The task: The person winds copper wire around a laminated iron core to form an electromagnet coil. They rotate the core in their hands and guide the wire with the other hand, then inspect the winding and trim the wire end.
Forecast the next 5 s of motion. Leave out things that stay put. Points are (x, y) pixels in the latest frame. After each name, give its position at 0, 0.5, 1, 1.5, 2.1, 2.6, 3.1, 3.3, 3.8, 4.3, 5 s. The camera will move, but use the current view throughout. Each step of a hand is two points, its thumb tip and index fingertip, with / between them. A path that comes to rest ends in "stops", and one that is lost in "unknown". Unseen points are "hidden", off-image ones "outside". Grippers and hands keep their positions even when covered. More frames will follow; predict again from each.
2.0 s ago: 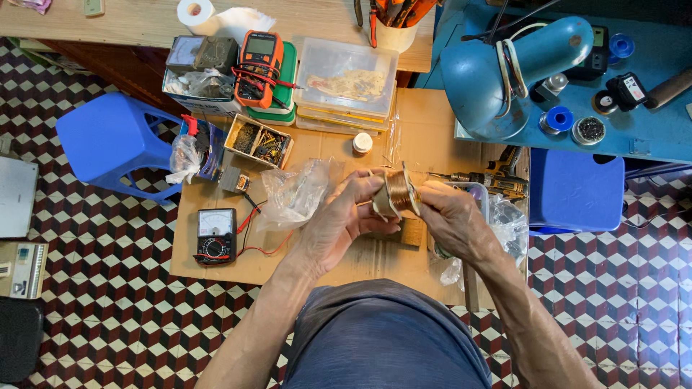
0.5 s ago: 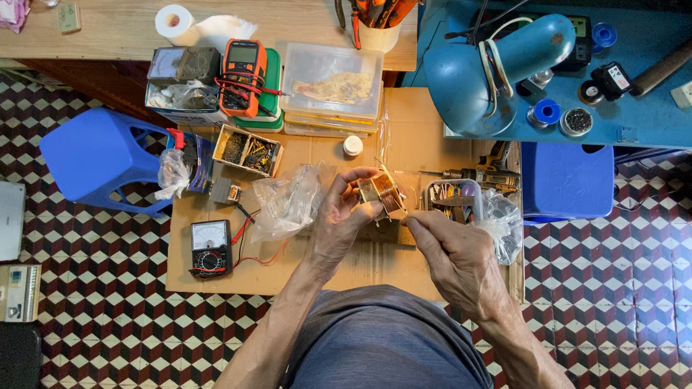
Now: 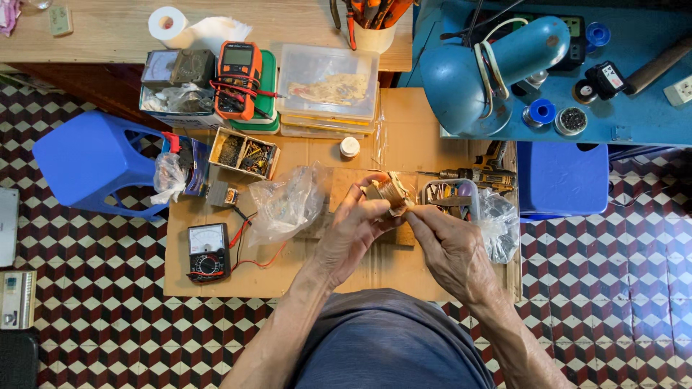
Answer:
bobbin core wound with copper wire: (387, 193) (389, 197) (385, 202) (377, 195) (373, 190) (375, 184) (392, 211) (393, 219) (391, 215) (379, 193) (379, 177)
left hand: (379, 204)/(384, 176) (387, 206)/(382, 181) (379, 207)/(379, 186) (360, 191)/(374, 175) (362, 184)/(370, 183) (368, 183)/(373, 169) (392, 215)/(392, 185) (400, 229)/(393, 197) (399, 233)/(392, 198) (383, 201)/(382, 175) (369, 180)/(378, 158)
right hand: (414, 218)/(409, 211) (414, 219)/(409, 208) (417, 218)/(412, 210) (414, 221)/(409, 219) (416, 211)/(414, 214) (419, 204)/(415, 207) (403, 172)/(399, 176) (400, 152)/(401, 152) (402, 165)/(404, 158) (409, 218)/(412, 212) (420, 221)/(419, 218)

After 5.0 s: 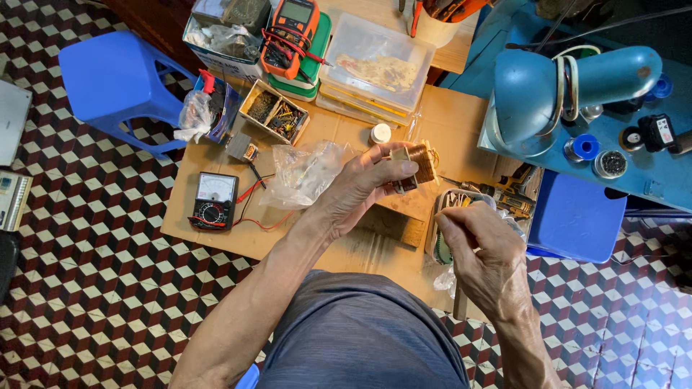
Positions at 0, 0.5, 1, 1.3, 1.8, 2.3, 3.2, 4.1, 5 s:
bobbin core wound with copper wire: (413, 168) (412, 172) (415, 175) (410, 174) (410, 175) (418, 205) (421, 210) (423, 181) (434, 187)
left hand: (405, 167)/(415, 149) (405, 172)/(406, 152) (404, 173)/(404, 155) (401, 173)/(403, 156) (397, 175)/(400, 155) (410, 212)/(416, 185) (419, 226)/(417, 185) (417, 186)/(417, 163) (427, 183)/(430, 166)
right hand: (443, 221)/(443, 218) (430, 209)/(428, 207) (430, 197)/(424, 196) (426, 190)/(422, 191) (419, 194)/(410, 183) (432, 156)/(428, 155) (453, 161)/(458, 158) (439, 210)/(445, 203) (436, 224)/(436, 222)

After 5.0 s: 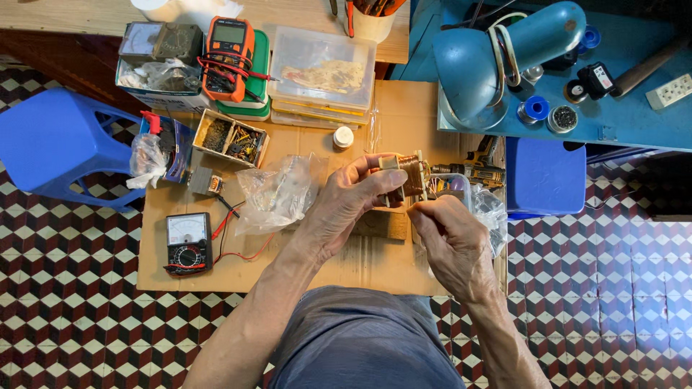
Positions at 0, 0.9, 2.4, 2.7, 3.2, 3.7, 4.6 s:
bobbin core wound with copper wire: (403, 178) (393, 204) (392, 213) (387, 207) (390, 186) (393, 205) (387, 192)
left hand: (395, 176)/(395, 159) (385, 209)/(390, 180) (382, 221)/(387, 188) (386, 221)/(384, 184) (388, 197)/(379, 163) (395, 220)/(387, 182) (387, 199)/(379, 170)
right hand: (414, 214)/(414, 212) (400, 169)/(399, 165) (401, 193)/(409, 201) (402, 172)/(402, 166) (410, 236)/(411, 227) (419, 171)/(419, 166) (409, 218)/(408, 212)

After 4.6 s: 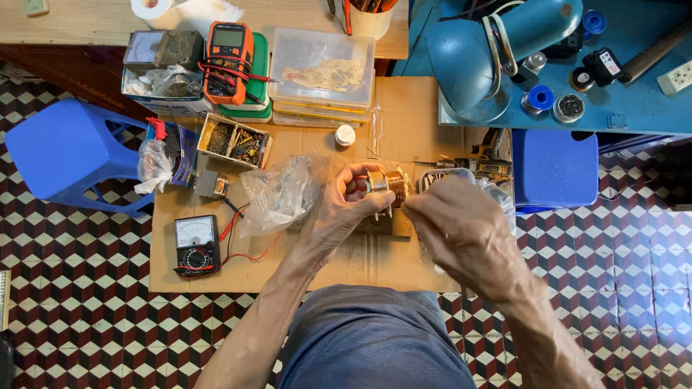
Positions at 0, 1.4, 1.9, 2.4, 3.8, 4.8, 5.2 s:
bobbin core wound with copper wire: (388, 189) (392, 217) (381, 191) (389, 208) (386, 187) (386, 196) (385, 194)
left hand: (388, 196)/(380, 168) (387, 234)/(386, 197) (381, 198)/(374, 172) (387, 223)/(382, 187) (387, 192)/(389, 188) (377, 189)/(386, 191) (373, 192)/(387, 188)
right hand: (410, 214)/(409, 208) (404, 173)/(402, 169) (398, 239)/(397, 235) (409, 183)/(410, 174) (417, 206)/(416, 203) (412, 202)/(412, 201) (412, 199)/(411, 195)

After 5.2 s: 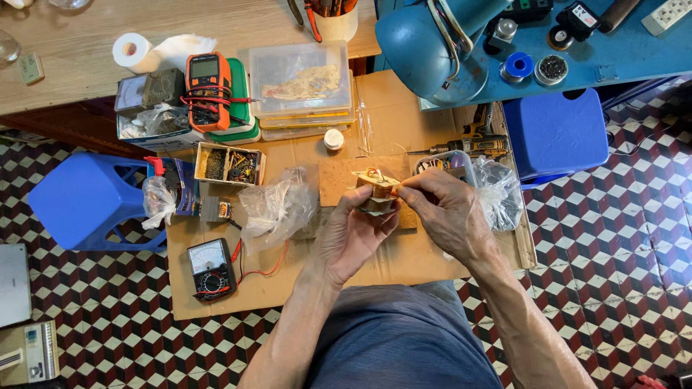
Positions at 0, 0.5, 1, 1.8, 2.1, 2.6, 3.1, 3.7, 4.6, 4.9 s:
bobbin core wound with copper wire: (376, 191) (372, 201) (369, 214) (381, 232) (386, 242) (389, 248) (368, 232) (377, 218) (393, 233) (398, 244)
left hand: (363, 191)/(378, 185) (349, 195)/(374, 192) (347, 209)/(369, 203) (358, 226)/(381, 216) (363, 238)/(388, 226) (374, 242)/(394, 234) (356, 228)/(377, 222) (366, 211)/(385, 208) (402, 259)/(397, 218) (411, 251)/(396, 216)
right hand: (403, 191)/(402, 187) (398, 194)/(392, 196) (391, 200)/(382, 200) (406, 220)/(388, 211) (406, 231)/(394, 217) (403, 243)/(398, 234) (422, 224)/(416, 209) (410, 213)/(409, 213) (410, 192)/(410, 198) (418, 195)/(423, 197)

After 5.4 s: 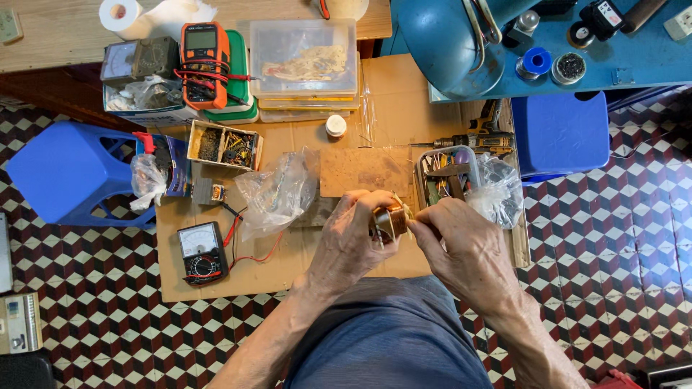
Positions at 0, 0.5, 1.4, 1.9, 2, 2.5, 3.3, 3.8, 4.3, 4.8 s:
bobbin core wound with copper wire: (390, 220) (395, 217) (393, 208) (393, 209) (394, 210) (399, 212) (380, 202) (398, 234) (397, 226) (400, 219)
left hand: (398, 227)/(388, 199) (400, 225)/(391, 195) (410, 221)/(387, 195) (412, 217)/(397, 200) (409, 212)/(397, 198) (397, 202)/(403, 203) (361, 192)/(383, 192) (382, 219)/(408, 221) (412, 241)/(394, 208) (408, 229)/(397, 201)
right hand: (414, 227)/(424, 226) (418, 227)/(427, 228) (424, 224)/(430, 227) (425, 218)/(430, 221) (426, 220)/(431, 224) (424, 218)/(430, 218) (414, 199)/(417, 201) (407, 189)/(410, 188) (416, 210)/(422, 209) (423, 223)/(432, 224)

